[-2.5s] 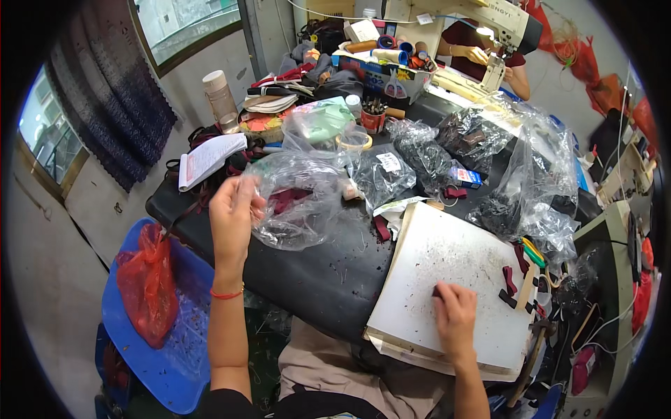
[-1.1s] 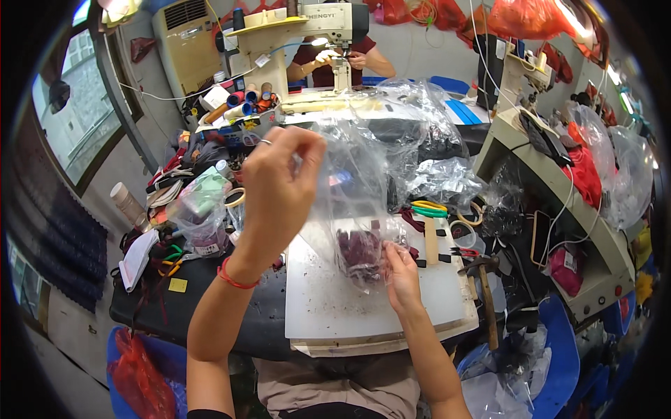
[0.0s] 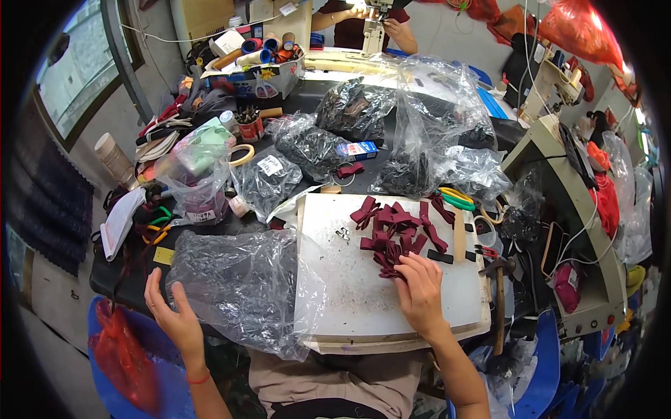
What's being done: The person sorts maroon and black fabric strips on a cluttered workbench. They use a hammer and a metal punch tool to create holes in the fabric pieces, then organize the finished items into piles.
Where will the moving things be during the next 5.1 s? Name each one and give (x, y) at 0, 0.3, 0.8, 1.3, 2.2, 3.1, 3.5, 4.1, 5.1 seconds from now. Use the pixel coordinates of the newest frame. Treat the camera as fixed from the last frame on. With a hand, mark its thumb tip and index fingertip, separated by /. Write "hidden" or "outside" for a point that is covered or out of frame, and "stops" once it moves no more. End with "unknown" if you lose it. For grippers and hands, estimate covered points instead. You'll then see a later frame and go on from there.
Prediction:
maroon fabric bow: hidden hidden hidden (439, 239) (431, 231) (392, 330) (389, 331) (385, 337) (371, 331)
small black clip: (342, 233) (342, 233) (376, 254) (411, 275) (426, 288) (400, 339) (392, 336) (389, 343) hidden
left hand: (174, 285)/(156, 271) (317, 368)/(309, 355) (364, 357)/(370, 350) (386, 319)/(392, 308) (427, 235)/(431, 233) (391, 341)/(396, 321) (387, 345)/(390, 324) (382, 344)/(388, 331) (371, 338)/(376, 320)
right hand: (394, 281)/(398, 267) (387, 284)/(394, 268) (347, 224)/(346, 222) (422, 278)/(412, 267) (430, 294)/(431, 285) (399, 343)/(403, 332) (397, 337)/(400, 319) (396, 339)/(389, 329) (384, 331)/(385, 324)

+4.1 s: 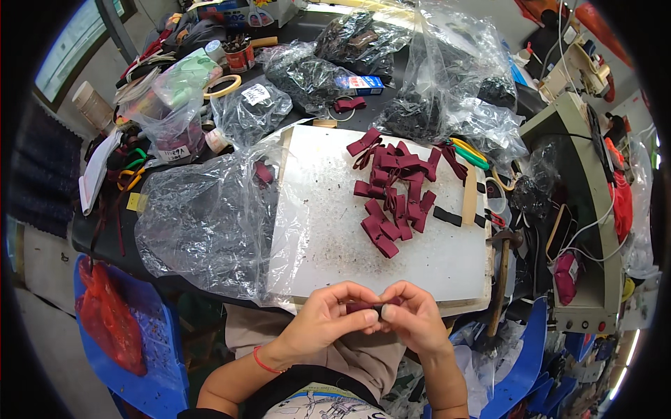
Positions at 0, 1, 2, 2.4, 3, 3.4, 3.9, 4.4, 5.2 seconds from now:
clear plastic bag for maroon bows: (213, 224) (213, 224) (213, 224) (213, 224) (206, 214) (207, 211) (204, 215) (197, 217) (203, 218)
maroon fabric bow: (375, 308) (359, 298) (355, 305) (367, 256) hidden hidden hidden hidden hidden
left hand: (371, 316)/(379, 299) (358, 306)/(366, 283) (355, 309)/(361, 294) (332, 329)/(323, 298) (237, 263)/(231, 220) (240, 258)/(235, 217) (244, 266)/(238, 226) (237, 266)/(229, 227) (235, 265)/(225, 227)
right hand: (388, 310)/(380, 295) (375, 298)/(377, 290) (361, 309)/(368, 297) (380, 264)/(388, 252) (331, 233)/(343, 215) (369, 228)/(380, 211) (388, 216)/(392, 203) (343, 219)/(338, 207) (358, 199)/(364, 180)

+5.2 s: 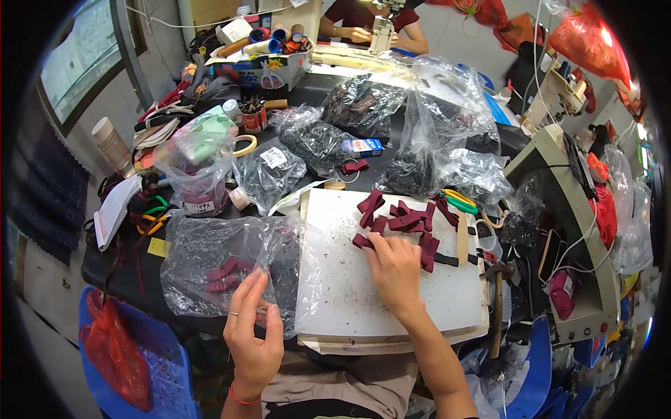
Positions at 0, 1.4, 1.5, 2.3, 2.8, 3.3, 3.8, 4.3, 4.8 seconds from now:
bunch of maroon fabric bows: (407, 222) (407, 222) (405, 225) (396, 241) (402, 239) (260, 275) stops
left hand: (268, 308)/(262, 276) (247, 302)/(233, 267) (248, 303)/(234, 268) (263, 305)/(255, 274) (262, 300)/(252, 270) (261, 302)/(251, 269) (244, 298)/(230, 265) (253, 300)/(243, 269) (246, 300)/(234, 268)
right hand: (368, 251)/(372, 234) (319, 258)/(326, 236) (379, 231)/(386, 209) (405, 252)/(403, 228) (385, 257)/(402, 236) (389, 254)/(396, 243) (331, 284)/(346, 260) (414, 274)/(420, 262) (413, 223)/(421, 210)

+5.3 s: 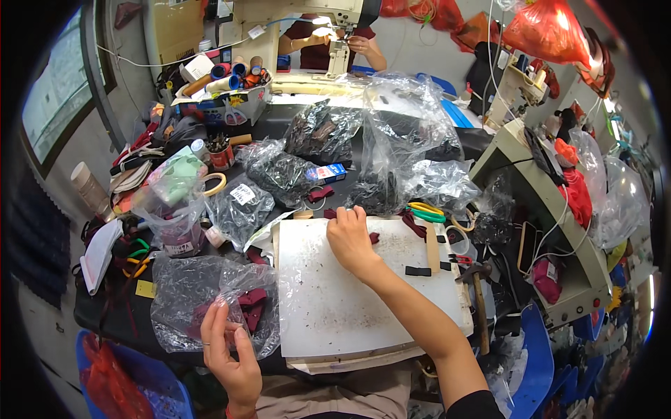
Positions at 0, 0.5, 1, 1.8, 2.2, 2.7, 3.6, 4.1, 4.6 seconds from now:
clear plastic bag for maroon bows: (217, 304) (203, 297) (124, 253) (277, 264) (317, 301) (307, 338) (315, 275) (239, 244) (196, 267)
labelled clear bag of maroon pieces: (174, 225) (174, 225) (174, 225) (174, 225) (174, 225) (174, 225) (174, 225) (201, 226) (204, 282)
bunch of maroon fabric bows: (243, 309) (243, 309) (185, 287) (288, 326) (314, 334) (322, 339) (316, 257) (242, 246) (218, 274)
left hand: (238, 332)/(224, 303) (220, 315)/(204, 287) (107, 284)/(39, 220) (274, 271)/(278, 254) (305, 315)/(289, 301) (278, 317)/(287, 307) (284, 278)/(273, 255) (176, 203)/(175, 210) (158, 263)/(161, 263)
right hand: (338, 232)/(339, 231) (251, 310)/(242, 297) (211, 187)/(197, 175) (278, 327)/(273, 239) (360, 204)/(343, 224) (293, 280)/(286, 281) (343, 296)/(328, 266) (261, 223)/(248, 223) (194, 254)/(193, 252)

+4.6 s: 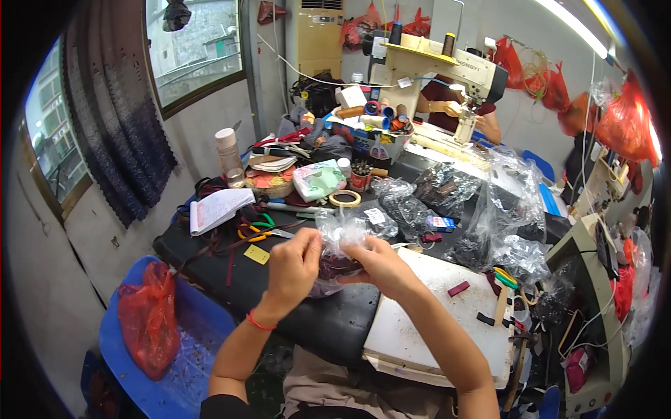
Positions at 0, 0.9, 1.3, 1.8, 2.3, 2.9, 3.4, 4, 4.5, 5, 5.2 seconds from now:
labelled clear bag of maroon pieces: (328, 267) (367, 324) (349, 278) (319, 245) (501, 236) hidden hidden hidden hidden hidden hidden
large clear bag of black pieces: (477, 230) (477, 230) (488, 235) (478, 277) (493, 314) (456, 295) (462, 312) (461, 320) (446, 307) (421, 290) (411, 298)
left hand: (317, 236)/(317, 237) (408, 301)/(410, 274) (356, 244)/(362, 244) (368, 209)/(364, 191) (579, 225)/(567, 159) (487, 214)/(484, 222) (429, 301)/(442, 232) (474, 295)/(486, 282) (468, 266)/(466, 282) (418, 320)/(428, 262) (444, 317)/(448, 272)
right hand: (347, 241)/(338, 241) (387, 309)/(394, 287) (507, 215)/(512, 207) (528, 245)/(529, 248) (539, 239)/(555, 151) (486, 299)/(484, 269) (501, 314)/(512, 312) (476, 333)/(473, 328) (451, 313)/(449, 299) (420, 275)/(431, 258) (355, 298)/(365, 290)

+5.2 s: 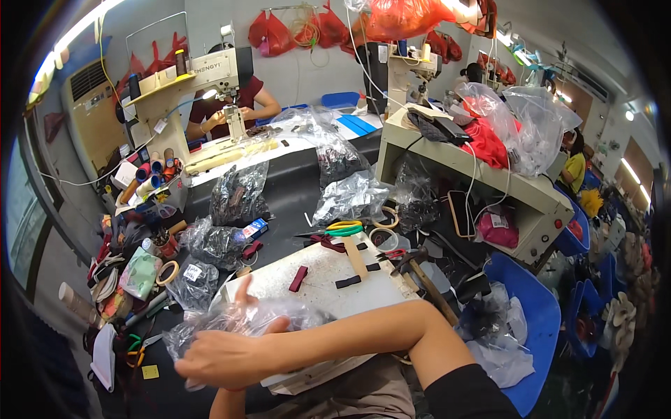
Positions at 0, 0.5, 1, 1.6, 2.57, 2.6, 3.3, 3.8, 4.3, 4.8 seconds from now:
large clear bag of black pieces: (252, 327) (213, 278) (249, 334) (286, 300) (281, 317) (285, 315) (545, 310) (533, 314) stops
left hand: (285, 325)/(257, 285) (203, 271)/(201, 270) (233, 282)/(234, 281) (264, 296)/(266, 288) (257, 299)/(261, 287) (261, 299)/(266, 285) (412, 384)/(416, 365) outside outside outside
right hand: (194, 373)/(195, 361) (217, 229)/(247, 234) (261, 271)/(257, 270) (278, 311)/(274, 286) (289, 308)/(284, 300) (285, 305)/(278, 295) (554, 295)/(553, 300) (439, 360)/(439, 358) (415, 417)/(415, 417) outside

